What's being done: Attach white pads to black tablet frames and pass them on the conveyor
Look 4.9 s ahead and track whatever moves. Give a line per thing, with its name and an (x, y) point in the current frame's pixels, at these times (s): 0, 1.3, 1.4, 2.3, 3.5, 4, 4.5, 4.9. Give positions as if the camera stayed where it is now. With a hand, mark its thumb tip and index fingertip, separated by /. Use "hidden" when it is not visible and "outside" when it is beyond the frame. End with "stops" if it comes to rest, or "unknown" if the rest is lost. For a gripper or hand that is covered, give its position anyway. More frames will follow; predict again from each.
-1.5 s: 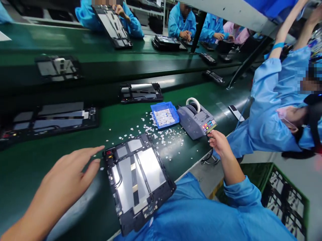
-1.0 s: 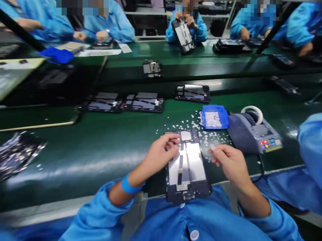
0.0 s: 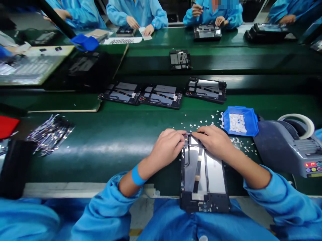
black tablet frame: (204, 173) (204, 173) (203, 173) (203, 173) (198, 169) (137, 159) (76, 149) (76, 149)
black tablet frame: (206, 89) (206, 89) (206, 89) (206, 89) (206, 89) (188, 86) (171, 83) (165, 91)
left hand: (183, 141)/(183, 145) (189, 133)/(189, 136) (189, 133)/(189, 136) (187, 134)/(189, 135) (182, 171)/(180, 151) unknown
right hand: (200, 137)/(193, 134) (200, 137)/(193, 135) (201, 137)/(193, 135) (200, 137)/(193, 135) (214, 173)/(212, 168) unknown

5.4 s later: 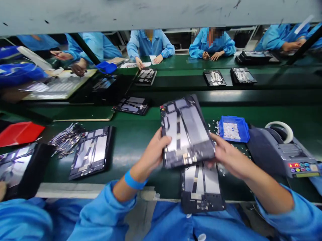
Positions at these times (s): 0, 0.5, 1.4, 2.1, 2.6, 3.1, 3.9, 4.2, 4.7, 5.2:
black tablet frame: (185, 131) (203, 174) (205, 183) (204, 182) (206, 180) (205, 182) (205, 181) stops
left hand: (173, 137)/(171, 126) (183, 176)/(177, 158) (186, 144)/(188, 145) (188, 145)/(189, 144) (185, 156)/(185, 154) (183, 149)/(185, 150) (183, 149)/(186, 150) (184, 150)/(187, 151) (185, 146)/(183, 147) (185, 150)/(186, 151)
right hand: (212, 150)/(203, 135) (225, 187)/(225, 164) (198, 144)/(191, 143) (191, 149)/(185, 147) (186, 150)/(188, 151) (191, 154)/(186, 154) (189, 148)/(187, 147) (191, 146)/(190, 150) (203, 145)/(203, 146) (193, 147)/(192, 151)

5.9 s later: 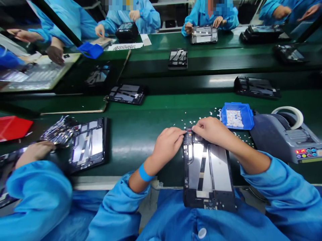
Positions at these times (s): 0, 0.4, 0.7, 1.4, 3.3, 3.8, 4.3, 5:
black tablet frame: (207, 169) (208, 170) (208, 170) (200, 166) (199, 164) (199, 164) (199, 164) (206, 170)
left hand: (181, 136)/(186, 133) (184, 138)/(189, 133) (183, 138)/(189, 133) (183, 135)/(189, 132) (187, 139)/(191, 136) unknown
right hand: (195, 128)/(197, 135) (194, 129)/(199, 135) (196, 133)/(195, 134) (319, 156)/(315, 158) (261, 113)/(259, 116) unknown

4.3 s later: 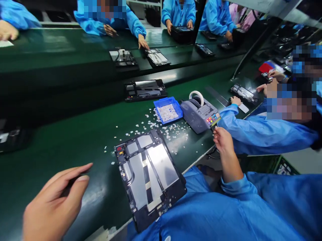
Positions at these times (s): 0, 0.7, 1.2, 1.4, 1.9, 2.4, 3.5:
black tablet frame: (149, 177) (153, 181) (157, 179) (157, 179) stops
right hand: (215, 125)/(215, 132) (135, 152)/(129, 153) (136, 147)/(128, 147) (135, 149)/(128, 148) (138, 147)/(128, 146) stops

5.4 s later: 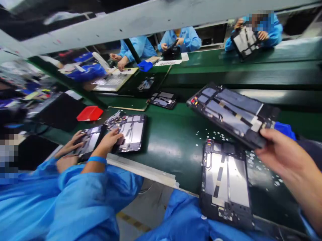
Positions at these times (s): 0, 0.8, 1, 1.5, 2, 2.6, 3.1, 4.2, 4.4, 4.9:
black tablet frame: (232, 114) (226, 175) (229, 176) (234, 185) (234, 185) (234, 183) stops
right hand: (257, 129)/(241, 121) outside/(255, 232) (248, 189)/(247, 165) (248, 171)/(241, 158) (212, 148)/(212, 150) (217, 149)/(215, 151) (215, 150)/(211, 151) (282, 137)/(283, 142) (252, 144)/(247, 143) (216, 151)/(214, 154)

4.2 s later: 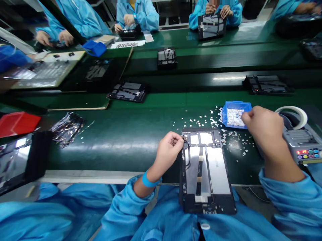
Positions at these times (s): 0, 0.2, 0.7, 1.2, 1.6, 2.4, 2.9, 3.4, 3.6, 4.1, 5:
left hand: (181, 141)/(181, 143) (182, 141)/(181, 142) (183, 144)/(184, 146) (179, 142)/(181, 143) (178, 142)/(183, 136) (179, 143)/(184, 137) (176, 141)/(184, 135) (186, 137)/(184, 126) (185, 138)/(184, 127) (194, 146)/(196, 138) (183, 146)/(184, 147)
right hand: (245, 116)/(246, 120) (222, 127)/(218, 127) (192, 141)/(191, 144) (236, 123)/(234, 124) (191, 134)/(193, 140) (192, 135)/(192, 137) (195, 144)/(186, 142) (312, 169)/(310, 173) (309, 159)/(301, 162) (221, 150)/(219, 153) (200, 138)/(193, 133)

